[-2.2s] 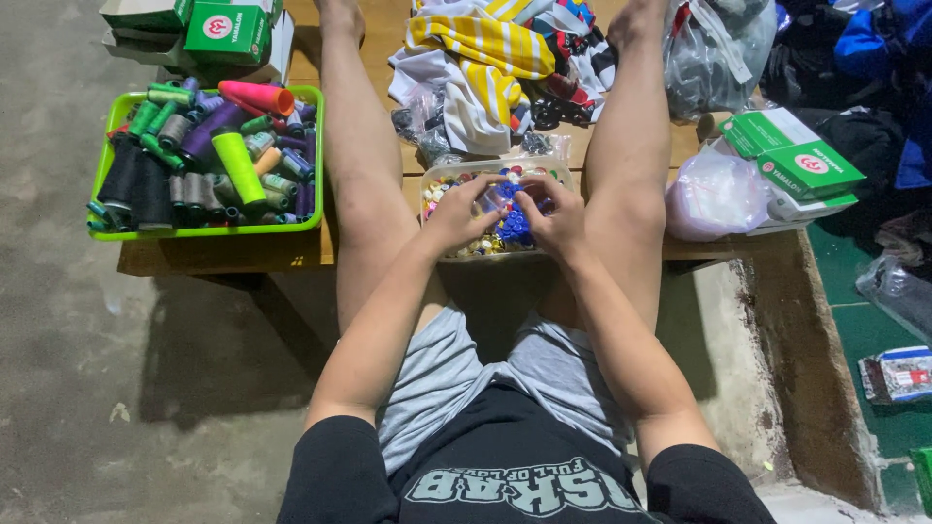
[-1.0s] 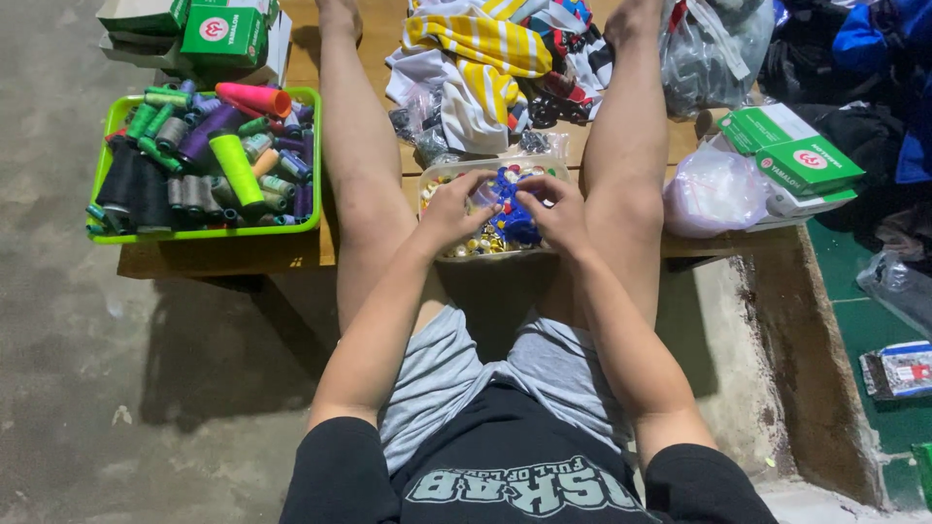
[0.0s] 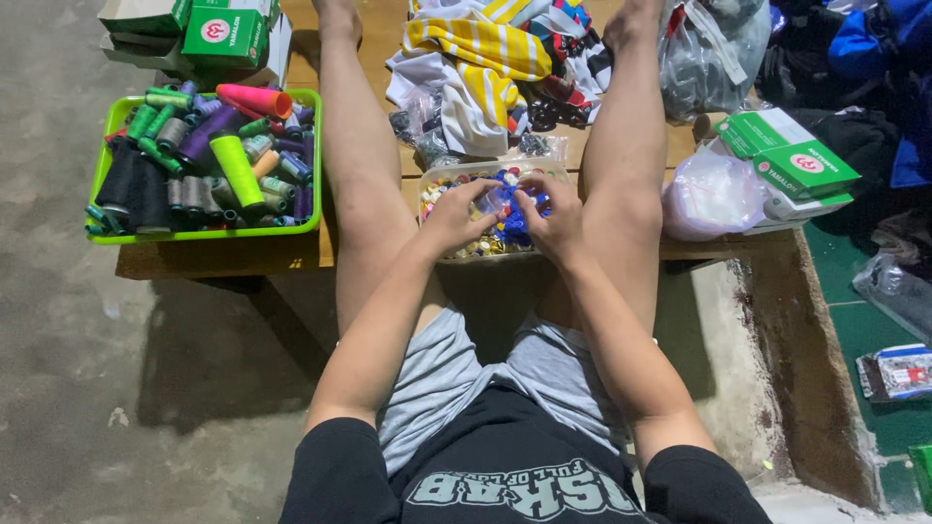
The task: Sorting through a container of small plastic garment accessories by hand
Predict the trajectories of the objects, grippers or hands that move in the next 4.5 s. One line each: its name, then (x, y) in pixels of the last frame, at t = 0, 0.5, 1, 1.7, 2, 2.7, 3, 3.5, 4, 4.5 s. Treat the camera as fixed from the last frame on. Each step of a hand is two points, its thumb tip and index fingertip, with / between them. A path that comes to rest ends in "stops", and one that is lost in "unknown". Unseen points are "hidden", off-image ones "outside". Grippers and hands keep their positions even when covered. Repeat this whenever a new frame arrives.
small clear plastic bag: (492, 202) (492, 205) (490, 205) (487, 204) (486, 204) (486, 195) (484, 197) (484, 197) (500, 183) (501, 205)
left hand: (501, 217)/(504, 184) (502, 222)/(505, 188) (515, 231)/(516, 207) (512, 244)/(510, 223) (504, 216)/(507, 194) (502, 209)/(498, 175) (500, 209)/(495, 180) (500, 210)/(497, 179) (516, 202)/(520, 167) (515, 224)/(518, 192)
right hand: (519, 189)/(522, 182) (519, 221)/(524, 186) (495, 229)/(475, 195) (460, 281)/(461, 190) (502, 206)/(517, 151) (505, 232)/(507, 221) (519, 214)/(515, 198) (520, 216)/(516, 212) (526, 193)/(522, 191) (523, 194)/(524, 185)

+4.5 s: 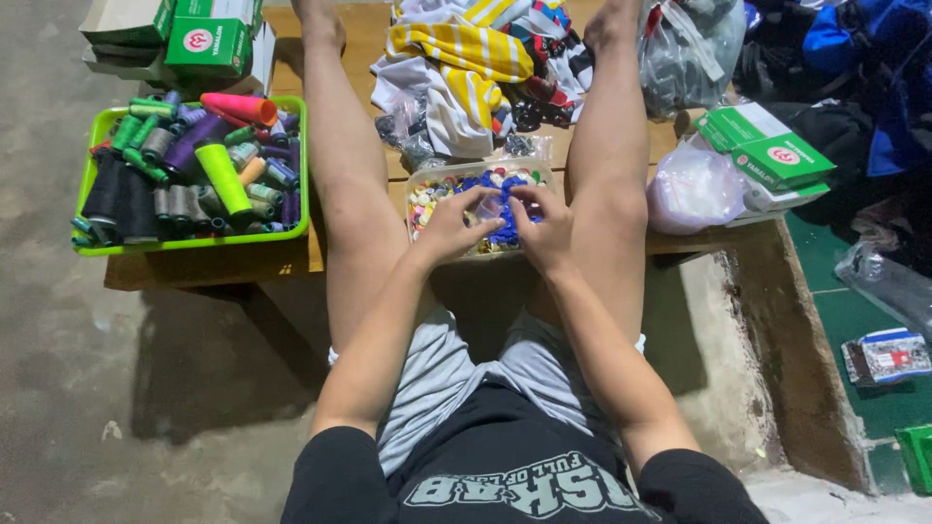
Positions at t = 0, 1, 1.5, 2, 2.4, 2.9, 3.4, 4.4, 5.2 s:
left hand: (502, 227)/(504, 195) (499, 210)/(498, 184) (496, 222)/(499, 185) (496, 225)/(501, 188) (492, 218)/(495, 182) (490, 220)/(494, 187) (489, 217)/(487, 173) (492, 228)/(495, 173) (483, 210)/(486, 183)
right hand: (509, 197)/(510, 187) (501, 185)/(500, 175) (503, 196)/(503, 192) (495, 200)/(491, 198) (501, 224)/(501, 212) (504, 227)/(501, 222) (506, 199)/(502, 191) (494, 203)/(495, 200) (525, 179)/(526, 178)

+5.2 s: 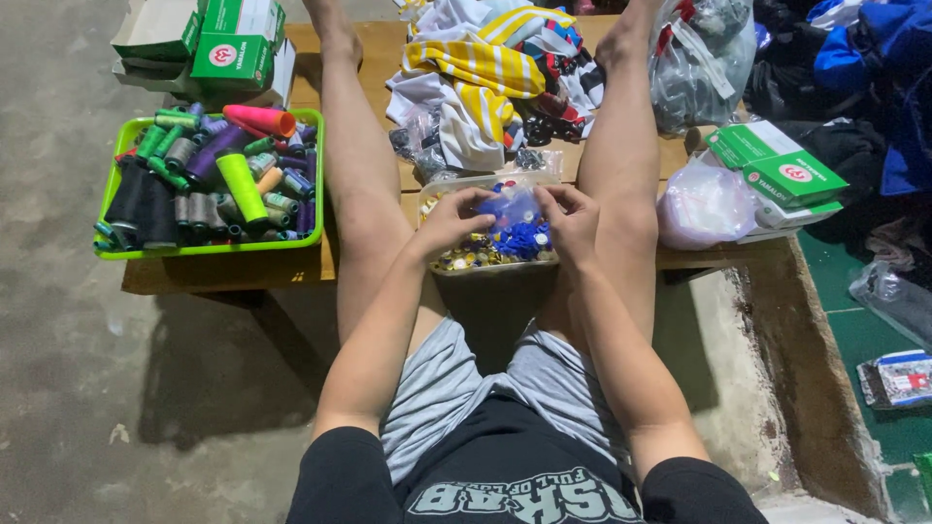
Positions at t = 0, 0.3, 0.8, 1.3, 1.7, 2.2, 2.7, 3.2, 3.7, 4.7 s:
small clear plastic bag: (511, 205) (504, 204) (502, 207) (499, 206) (489, 202) (492, 209) (492, 212) (494, 212) (493, 212) (497, 224)
left hand: (494, 219)/(497, 193) (488, 215)/(490, 187) (516, 224)/(509, 182) (514, 223)/(507, 188) (500, 216)/(493, 188) (505, 223)/(498, 198) (505, 229)/(498, 199) (506, 229)/(498, 198) (505, 228)/(497, 199) (506, 242)/(507, 206)
right hand: (536, 188)/(537, 188) (530, 191)/(533, 187) (520, 196)/(521, 193) (521, 196)/(521, 193) (517, 224)/(518, 217) (518, 228)/(517, 221) (520, 208)/(521, 201) (520, 215)/(520, 203) (522, 206)/(520, 197) (509, 215)/(509, 206)

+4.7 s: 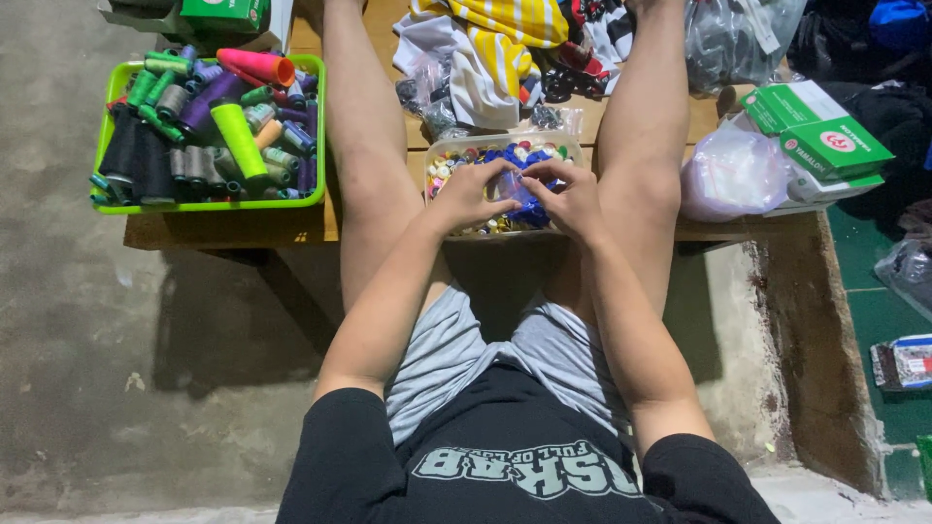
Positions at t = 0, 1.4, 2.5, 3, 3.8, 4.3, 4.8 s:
left hand: (517, 207)/(520, 168) (515, 209)/(519, 174) (516, 198)/(506, 175) (514, 203)/(506, 177) (515, 203)/(502, 178) (516, 201)/(504, 176) (519, 194)/(510, 171)
right hand: (522, 179)/(522, 169) (522, 176)/(518, 168) (525, 202)/(523, 190) (525, 203)/(524, 194) (525, 208)/(523, 195) (531, 197)/(526, 189) (533, 179)/(531, 162)

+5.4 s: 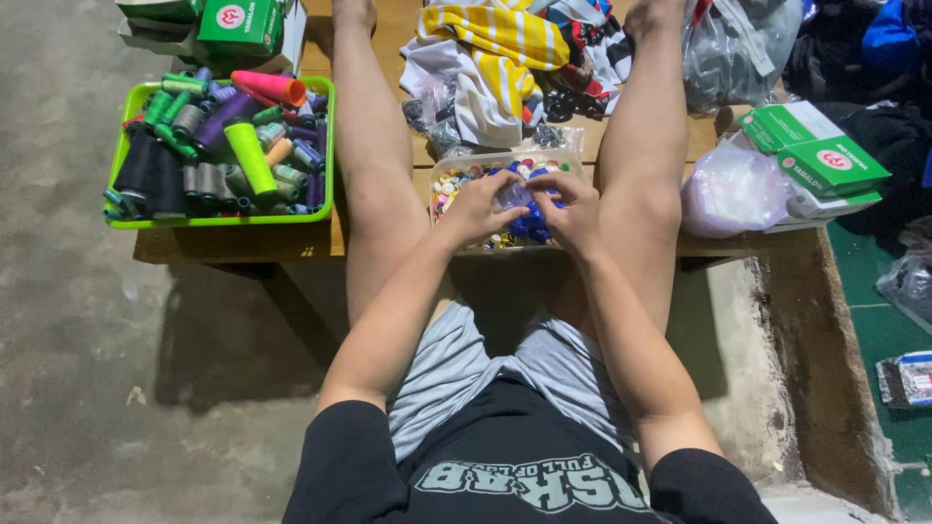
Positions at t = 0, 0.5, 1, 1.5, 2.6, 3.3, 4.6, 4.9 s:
right hand: (527, 188)/(525, 180) (528, 218)/(527, 207) (529, 210)/(526, 201) (532, 205)/(526, 194) (536, 199)/(533, 192) (523, 193)/(520, 184) (530, 210)/(527, 201) (532, 212)/(527, 203)

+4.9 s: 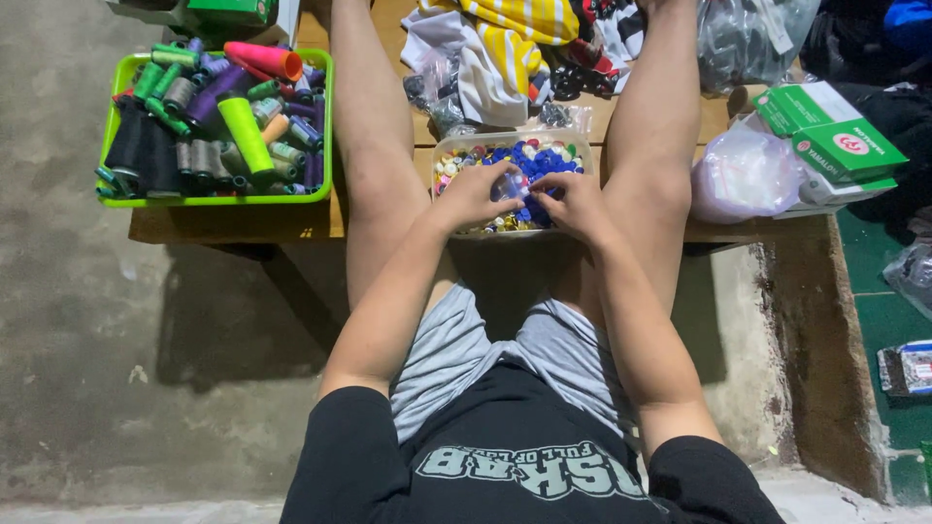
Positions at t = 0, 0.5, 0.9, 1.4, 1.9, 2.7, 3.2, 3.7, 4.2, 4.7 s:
right hand: (536, 196)/(530, 187) (538, 187)/(535, 180) (535, 175)/(535, 166) (528, 179)/(527, 169) (533, 206)/(532, 195) (540, 177)/(542, 171) (535, 178)/(535, 164) (528, 182)/(525, 174) (532, 208)/(533, 196) (539, 202)/(532, 188)

